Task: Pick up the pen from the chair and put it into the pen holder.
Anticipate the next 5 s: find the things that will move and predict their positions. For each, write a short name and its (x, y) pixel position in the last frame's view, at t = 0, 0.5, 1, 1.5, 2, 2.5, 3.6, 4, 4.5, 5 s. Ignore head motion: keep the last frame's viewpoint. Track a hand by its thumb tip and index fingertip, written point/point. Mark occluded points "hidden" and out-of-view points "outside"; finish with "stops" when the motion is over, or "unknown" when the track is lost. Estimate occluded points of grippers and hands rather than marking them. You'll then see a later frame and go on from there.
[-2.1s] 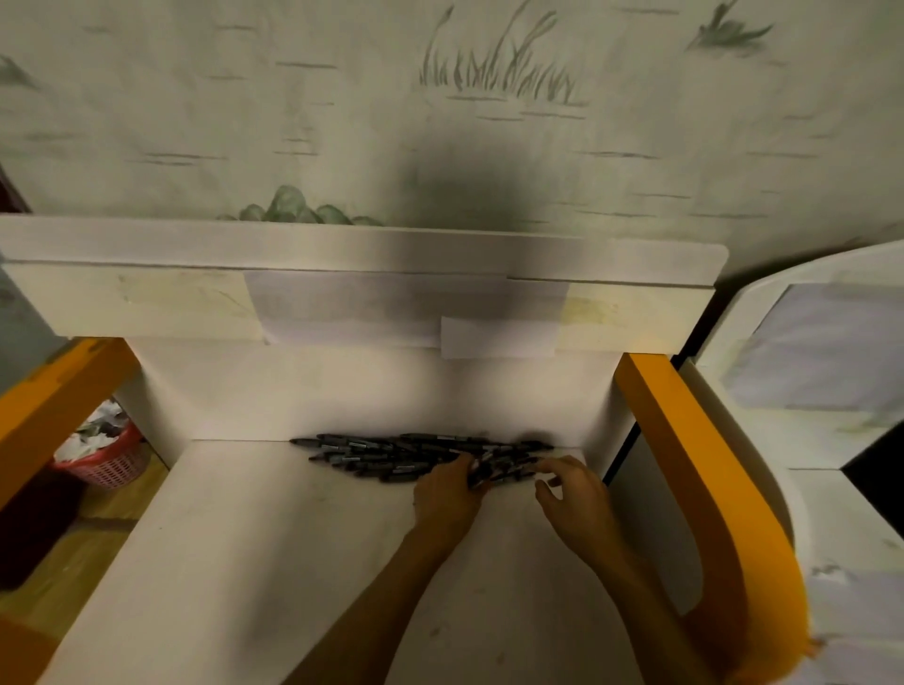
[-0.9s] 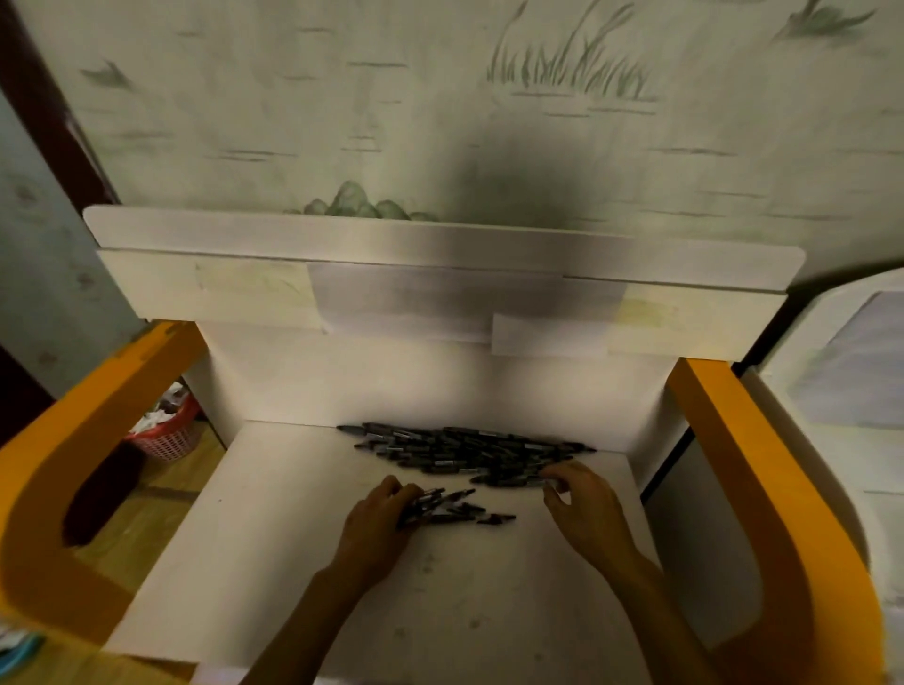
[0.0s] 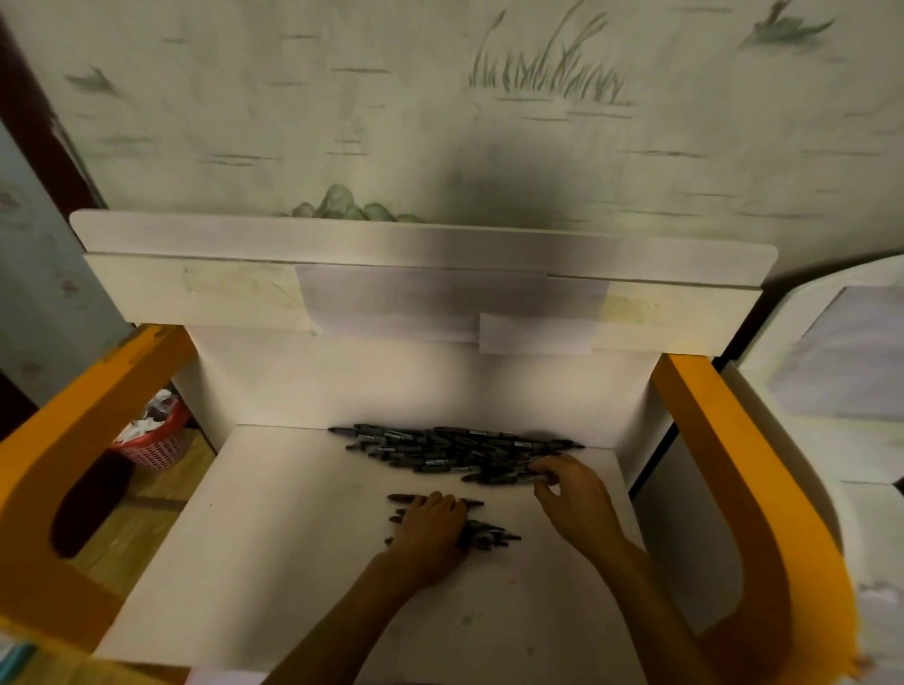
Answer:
bunch of black pens: (466, 534) (406, 481) (407, 489) (402, 494) (465, 436) (764, 540) outside outside outside outside
left hand: (470, 532)/(464, 502) (440, 476)/(427, 470) (432, 481)/(421, 478) (422, 499)/(409, 488) (485, 440)/(478, 455) (821, 558)/(805, 581) outside outside outside outside
right hand: (538, 482)/(527, 467) (523, 486)/(513, 473) (518, 491)/(509, 477) (508, 487)/(497, 469) (570, 460)/(558, 437) outside outside outside outside outside

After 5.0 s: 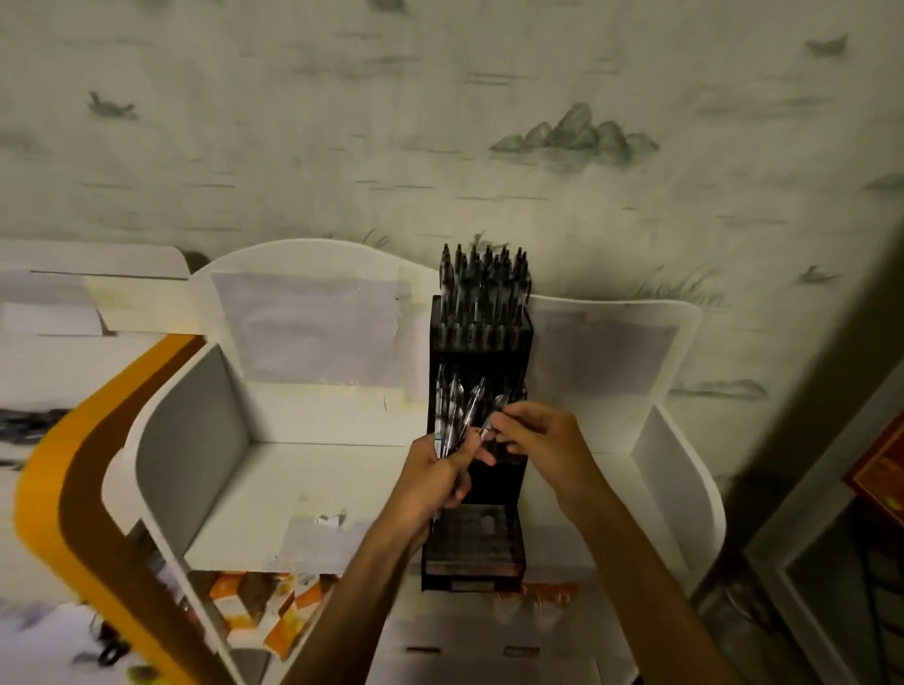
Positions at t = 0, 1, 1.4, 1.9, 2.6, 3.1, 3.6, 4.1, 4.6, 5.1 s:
bunch of black pens: (451, 424) (381, 417) (384, 419) (412, 428) (402, 419) (383, 415) (385, 417) (394, 421) (400, 437) (368, 454)
black pen: (492, 421) (509, 407) (504, 423) hidden hidden hidden hidden hidden hidden hidden
black pen: (472, 405) (415, 387) (418, 395) (457, 408) (520, 381) (523, 383) (522, 391) (519, 415) hidden hidden
black pen: hidden hidden hidden hidden hidden (402, 381) (404, 387) (418, 391) (441, 415) (440, 438)
left hand: (475, 429)/(489, 455) (406, 414)/(418, 425) (408, 420)/(418, 435) (441, 426)/(447, 437) (416, 418)/(422, 432) (398, 409)/(413, 403) (402, 414)/(412, 414) (409, 420)/(422, 422) (421, 434)/(431, 444) (389, 456)/(392, 467)
right hand: (494, 417)/(492, 417) (511, 390)/(511, 381) (504, 409)/(503, 404) (472, 411)/(469, 412) (527, 374)/(521, 374) (530, 378)/(531, 372) (525, 391)/(523, 385) (518, 415)/(516, 415) (457, 411)/(453, 408) (465, 415)/(463, 410)

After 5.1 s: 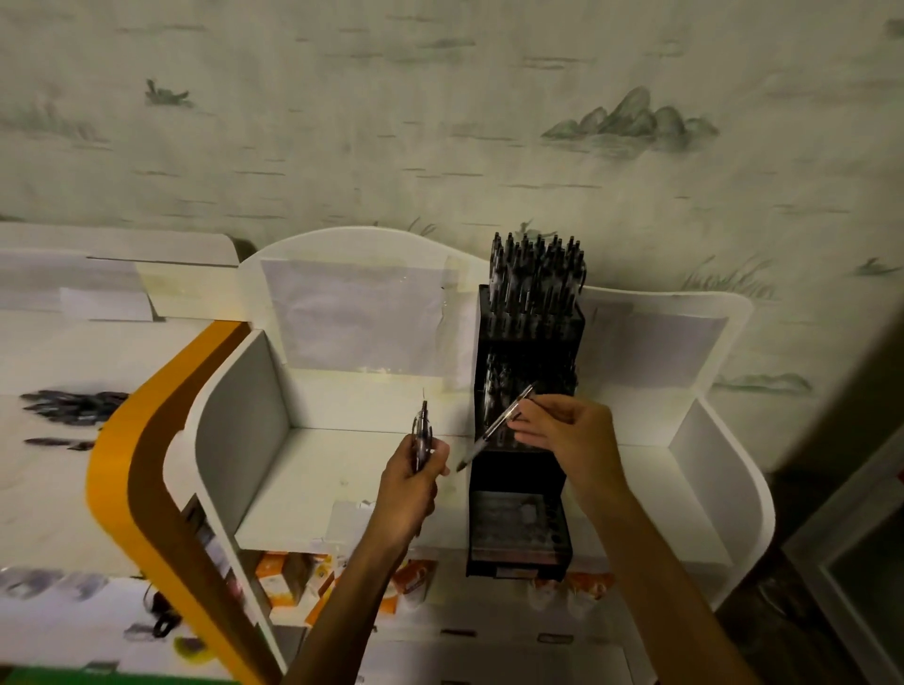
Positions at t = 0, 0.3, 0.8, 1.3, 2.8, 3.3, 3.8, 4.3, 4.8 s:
black pen: (496, 427) (498, 452) (484, 473) (483, 488) hidden hidden hidden hidden hidden
black pen: hidden hidden hidden hidden (427, 454) (434, 451) (465, 457) (500, 447) (519, 464)
left hand: (443, 443)/(445, 454) (430, 447)/(435, 460) (420, 447)/(433, 454) (435, 452)/(450, 459) (427, 461)/(429, 469) (436, 456)/(439, 461) (470, 458)/(470, 468) (476, 463)/(476, 459) (463, 461)/(461, 438)
right hand: (522, 404)/(519, 399) (510, 433)/(507, 436) (489, 458)/(490, 465) (483, 477)/(492, 495) (501, 457)/(503, 450) (498, 472)/(498, 474) (495, 447)/(492, 445) (525, 431)/(522, 428) (525, 449)/(526, 442)

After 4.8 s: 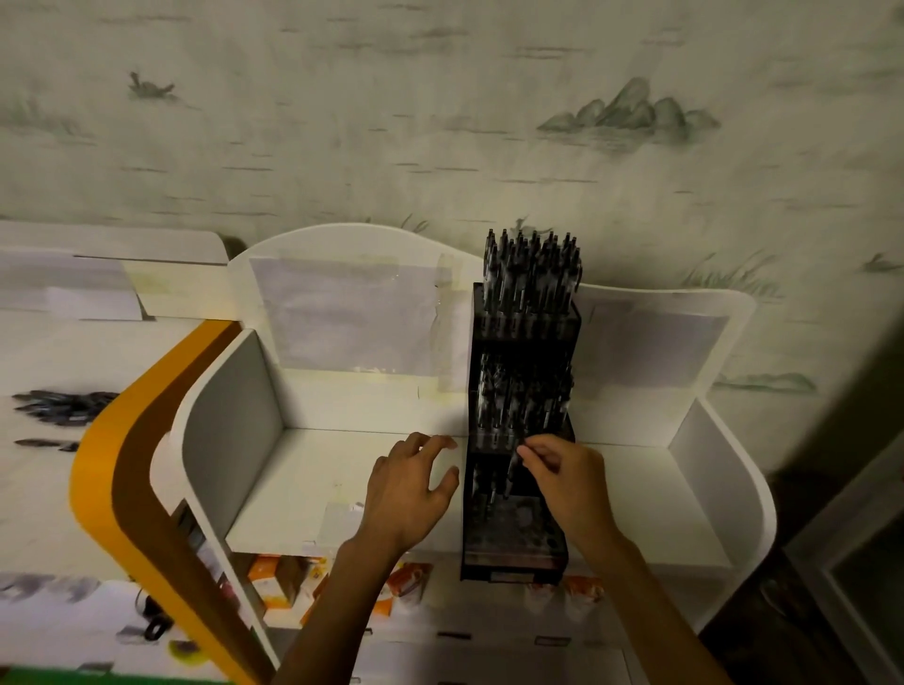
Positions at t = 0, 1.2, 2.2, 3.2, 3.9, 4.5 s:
black pen: (48, 445) (48, 445) (48, 445) (48, 445) (87, 447) hidden
left hand: (455, 464)/(454, 440) (398, 497)/(393, 467) outside outside/(19, 435) (87, 443)/(102, 439) (117, 441)/(134, 432)
right hand: (519, 451)/(520, 445) (435, 496)/(432, 469) outside (45, 447)/(62, 430) (111, 445)/(124, 434) (132, 432)/(140, 422)

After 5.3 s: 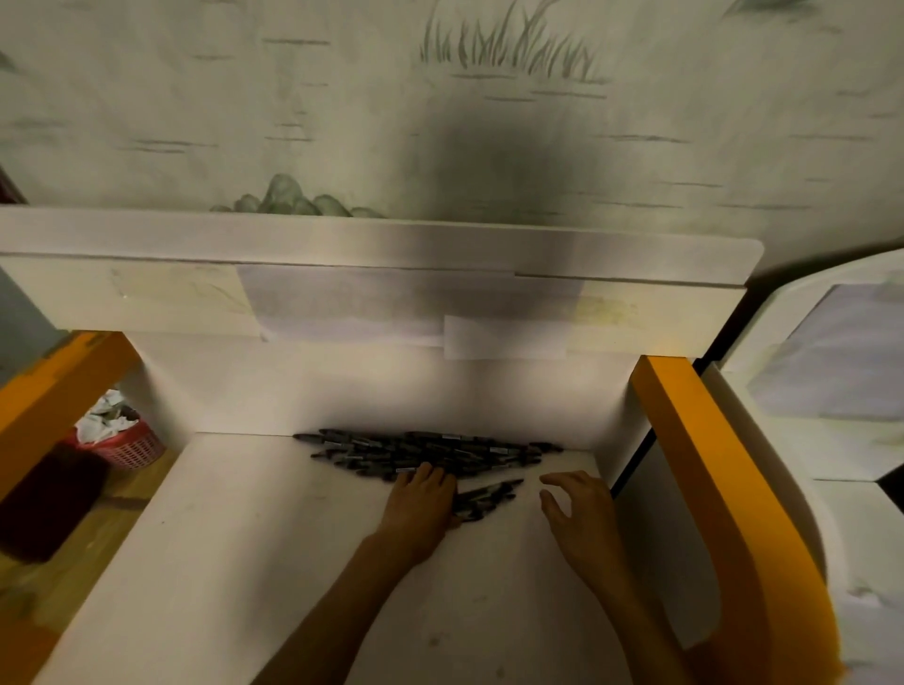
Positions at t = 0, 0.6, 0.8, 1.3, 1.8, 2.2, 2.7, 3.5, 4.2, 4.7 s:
bunch of black pens: (473, 500) (458, 501) (425, 483) (403, 458) (410, 456) (416, 487) (482, 492) (445, 496) (386, 496) (427, 436)
left hand: (457, 509)/(449, 480) (459, 505)/(450, 483) (443, 471)/(432, 486) (411, 464)/(403, 451) (399, 479)/(417, 456) (400, 500)/(420, 466) (476, 499)/(477, 473) (449, 501)/(443, 472) (410, 490)/(402, 481) (453, 449)/(439, 439)
right hand: (544, 491)/(540, 476) (536, 485)/(531, 475) (533, 485)/(530, 473) (519, 478)/(514, 467) (520, 477)/(517, 464) (523, 480)/(518, 467) (546, 479)/(540, 470) (528, 484)/(524, 473) (480, 481)/(476, 469) (512, 477)/(510, 460)

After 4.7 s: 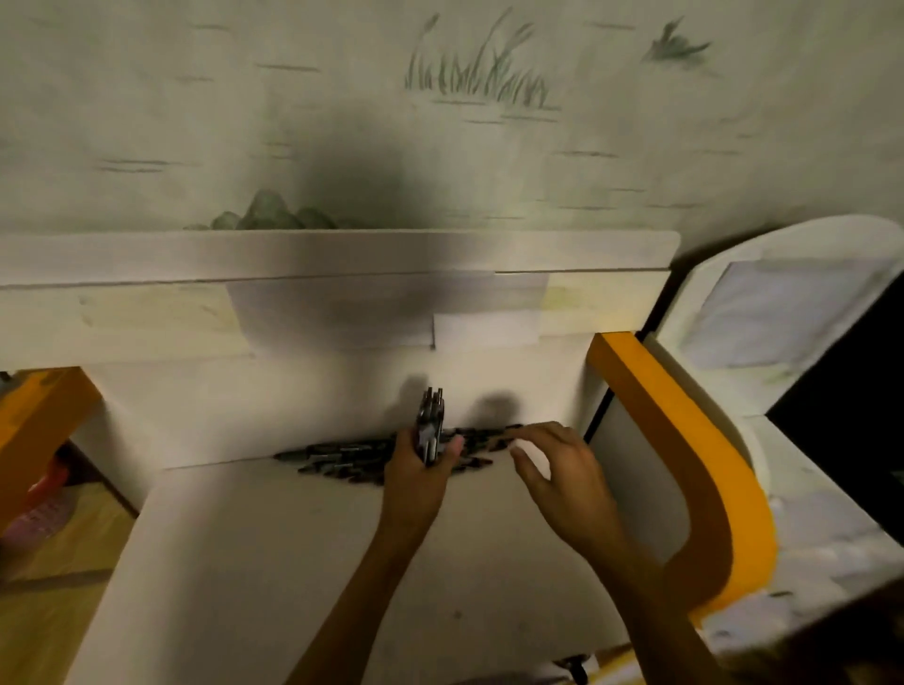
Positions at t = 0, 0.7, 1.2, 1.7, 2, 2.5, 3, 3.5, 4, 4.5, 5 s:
bunch of black pens: (429, 427) (783, 493) outside outside outside outside outside outside outside outside outside
black pen: hidden (835, 490) outside outside outside outside outside outside outside outside hidden
left hand: (456, 435)/(441, 428) (821, 520)/(812, 526) outside outside outside outside outside outside outside outside outside
right hand: (515, 447)/(509, 434) (898, 565)/(877, 529) outside outside outside outside outside outside outside outside outside

